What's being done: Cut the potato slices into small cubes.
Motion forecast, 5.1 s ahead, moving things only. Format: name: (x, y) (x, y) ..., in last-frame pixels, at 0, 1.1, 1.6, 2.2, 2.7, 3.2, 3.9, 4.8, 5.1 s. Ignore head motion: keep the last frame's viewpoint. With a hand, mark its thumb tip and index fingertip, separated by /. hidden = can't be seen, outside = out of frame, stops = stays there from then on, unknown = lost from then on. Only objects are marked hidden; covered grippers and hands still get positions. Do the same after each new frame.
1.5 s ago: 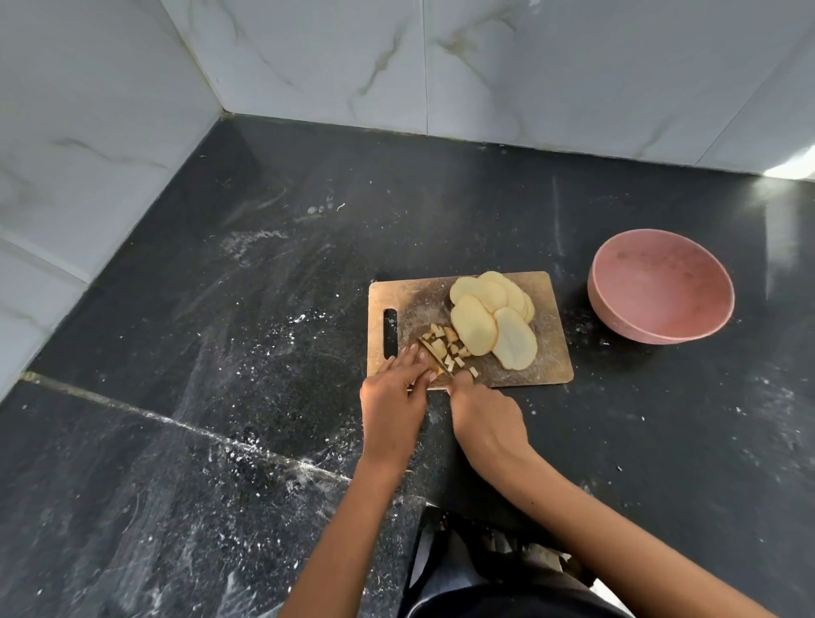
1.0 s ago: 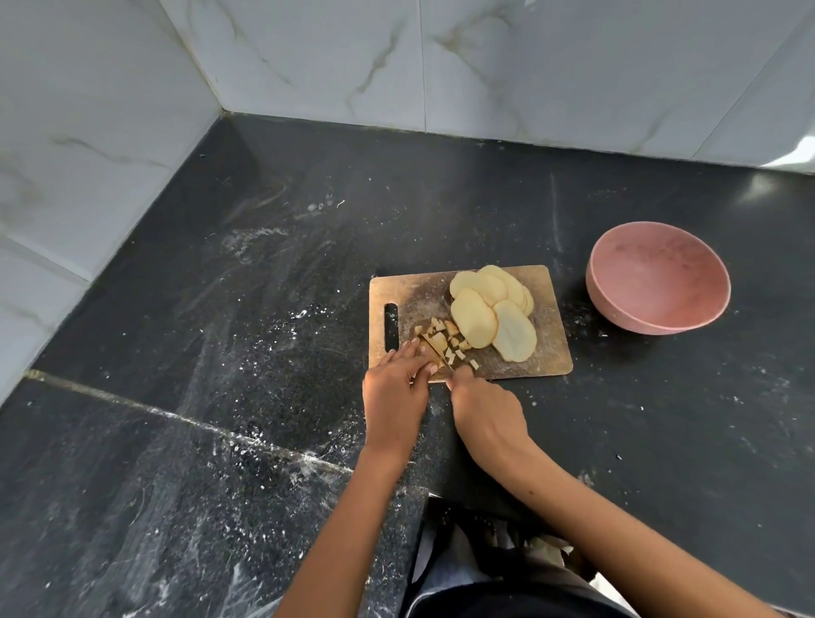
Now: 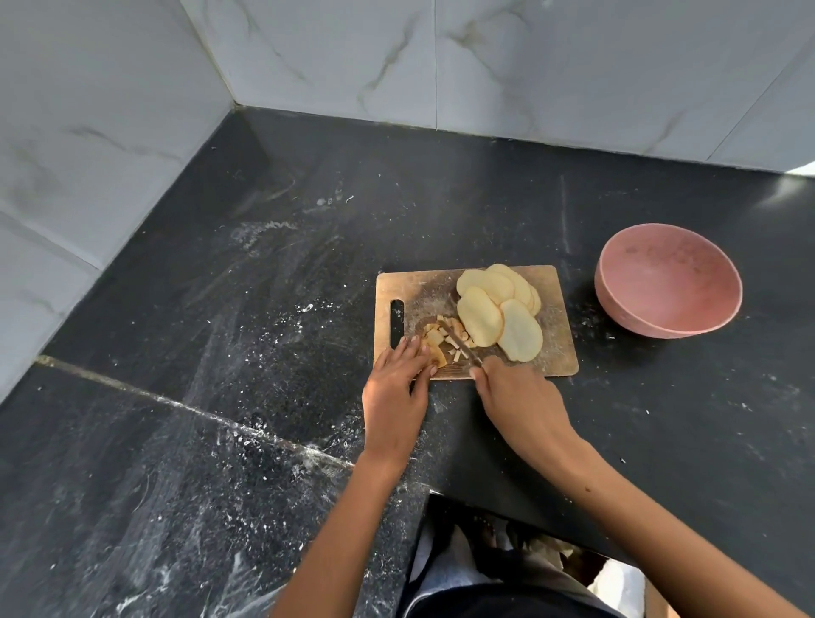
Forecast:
yellow-handled knife: (470, 356) (449, 361) (457, 374) (479, 374) (453, 366) (452, 372) (448, 370) (472, 371) (463, 360)
brown-skinned potato slice: (433, 354) (427, 355) (429, 356) (431, 355) (427, 354) (424, 354) (426, 354) (424, 355) (417, 360)
right hand: (472, 361)/(486, 371) (464, 380)/(461, 378) (465, 386)/(469, 389) (478, 383)/(492, 390) (453, 370)/(466, 377) (457, 384)/(464, 385) (457, 384)/(462, 389) (473, 375)/(489, 386) (465, 365)/(480, 373)

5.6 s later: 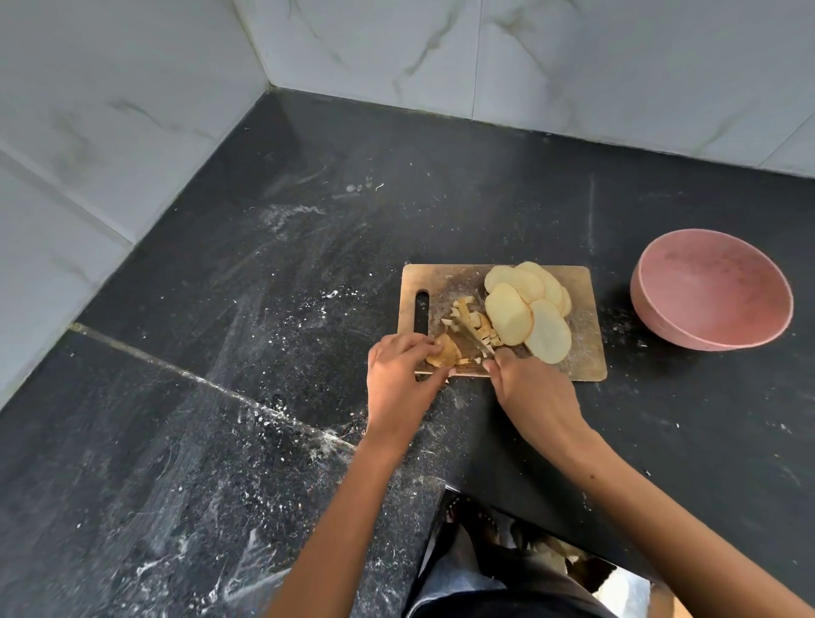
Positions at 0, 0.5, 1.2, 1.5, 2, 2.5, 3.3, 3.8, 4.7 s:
yellow-handled knife: (485, 349) (470, 361) (497, 363) (496, 392) (493, 403) (503, 398) (477, 363) (478, 370) (480, 374)
right hand: (486, 352)/(498, 360) (470, 365)/(483, 373) (500, 374)/(516, 391) (497, 399)/(510, 419) (495, 412)/(507, 425) (505, 400)/(523, 418) (476, 365)/(491, 372) (484, 381)/(493, 385) (483, 383)/(495, 390)

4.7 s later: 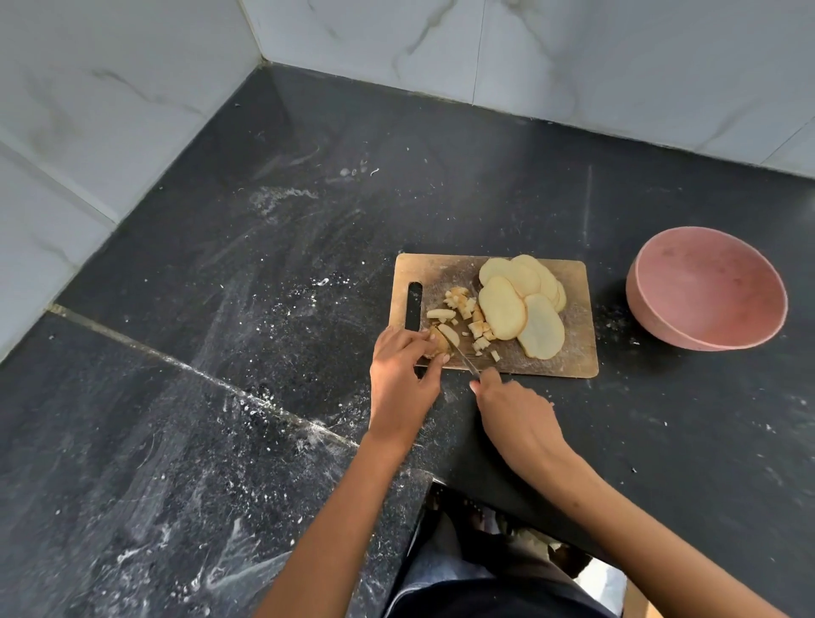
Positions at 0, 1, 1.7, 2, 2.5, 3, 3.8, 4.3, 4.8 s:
yellow-handled knife: (471, 368) (485, 333) (490, 292) (496, 285) (496, 289) (490, 286) (504, 282) (483, 288) (496, 286)
thin potato strip: (450, 335) (450, 335) (461, 321) (472, 309) (475, 306) (476, 317) hidden hidden hidden
thin potato strip: (441, 313) (441, 313) (441, 313) (441, 313) (441, 313) (441, 313) (441, 313) (458, 312) (471, 309)
left hand: (443, 359)/(437, 349) (447, 350)/(448, 323) (460, 318)/(458, 314) (465, 307)/(472, 303) (463, 305)/(468, 306) (471, 310)/(477, 311) (417, 307)/(424, 285) (449, 314)/(448, 307) (464, 312)/(480, 314)
right hand: (474, 377)/(485, 384) (475, 345)/(485, 332) (471, 315)/(483, 317) (476, 304)/(487, 310) (477, 309)/(481, 316) (470, 319)/(476, 312) (490, 304)/(491, 298) (463, 312)/(475, 291) (474, 306)/(472, 311)

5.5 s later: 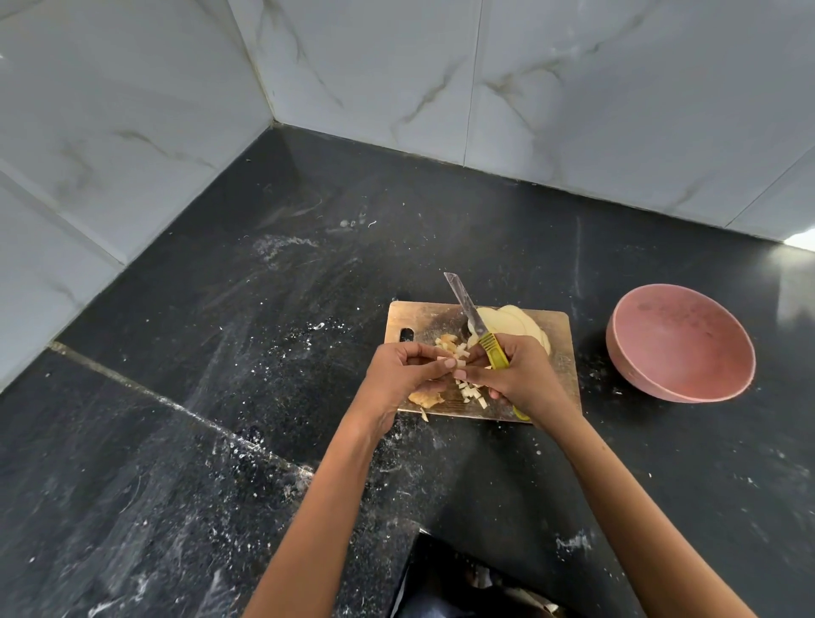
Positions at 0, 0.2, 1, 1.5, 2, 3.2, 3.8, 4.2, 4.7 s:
yellow-handled knife: (484, 334) (480, 341) (508, 414) (496, 422) (486, 414) (484, 421) (489, 433) (491, 419) (488, 422)
thin potato strip: (458, 366) (455, 375) (454, 400) (452, 397) (454, 393) (453, 395) (454, 394) (452, 396) (452, 389)
left hand: (451, 366)/(451, 360) (446, 371)/(447, 367) (447, 399)/(445, 402) (451, 409)/(444, 399) (452, 400)/(446, 397) (450, 398)/(450, 401) (449, 399)/(451, 403) (449, 399)/(449, 399) (447, 405)/(444, 400)
right hand: (454, 373)/(467, 365) (455, 379)/(466, 375) (509, 420)/(525, 437) (497, 431)/(510, 448) (488, 426)/(498, 438) (484, 432)/(498, 449) (492, 448)/(505, 463) (492, 432)/(506, 449) (486, 433)/(499, 450)

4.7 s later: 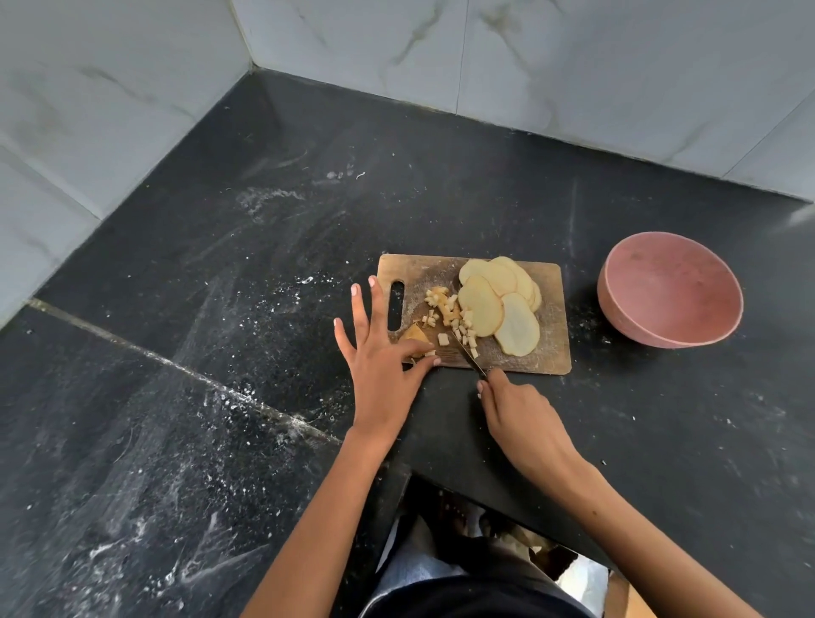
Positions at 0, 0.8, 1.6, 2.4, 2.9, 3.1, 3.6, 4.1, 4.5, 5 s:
yellow-handled knife: (479, 370) (476, 378) (483, 365) (480, 365) (447, 356) (438, 353) (442, 361) (443, 365) (473, 362) (468, 357)
left hand: (438, 354)/(435, 350) (441, 340)/(440, 344) (440, 342)/(440, 333) (442, 339)/(446, 341) (421, 354)/(410, 332) (422, 357)/(411, 338) (420, 357)/(415, 345) (419, 355)/(413, 343) (427, 349)/(414, 341) (438, 325)/(428, 319)
right hand: (477, 379)/(489, 396) (478, 392)/(489, 406) (482, 377)/(493, 398) (482, 378)/(495, 391) (448, 364)/(458, 383) (437, 359)/(448, 375) (448, 384)/(453, 386) (443, 377)/(453, 390) (474, 372)/(484, 398) (467, 368)/(476, 388)

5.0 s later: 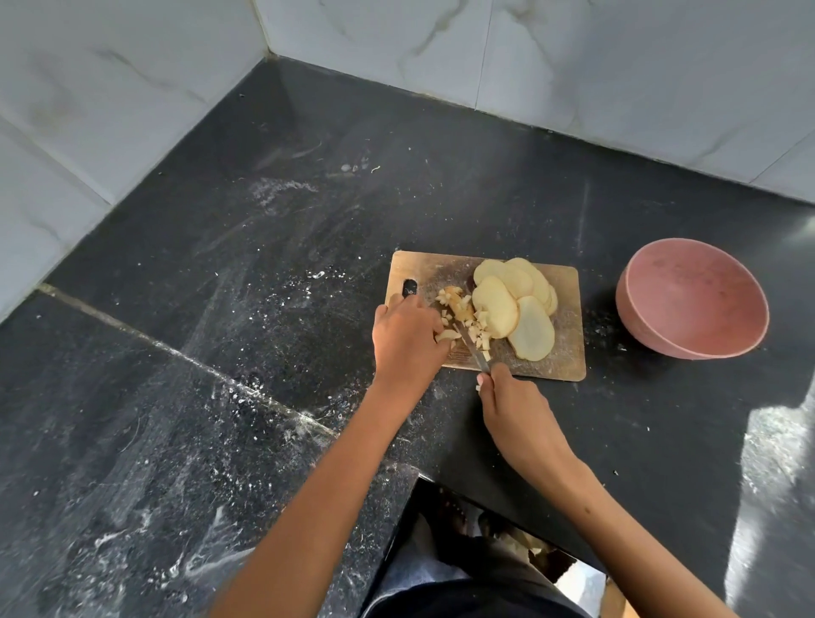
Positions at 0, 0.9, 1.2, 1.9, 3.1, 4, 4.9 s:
yellow-handled knife: (481, 361) (474, 362) (483, 374) (478, 379) (480, 377) (481, 378) (469, 354)
left hand: (451, 326)/(441, 319) (440, 336)/(442, 341) (441, 337)/(439, 338) (441, 336)/(443, 338) (445, 340)/(447, 340) (440, 339)/(445, 343) (432, 358)/(422, 332)
right hand: (480, 372)/(488, 392) (479, 374)/(485, 382) (486, 387)/(496, 400) (485, 396)/(491, 406) (483, 389)/(492, 403) (487, 394)/(494, 405) (467, 365)/(476, 380)

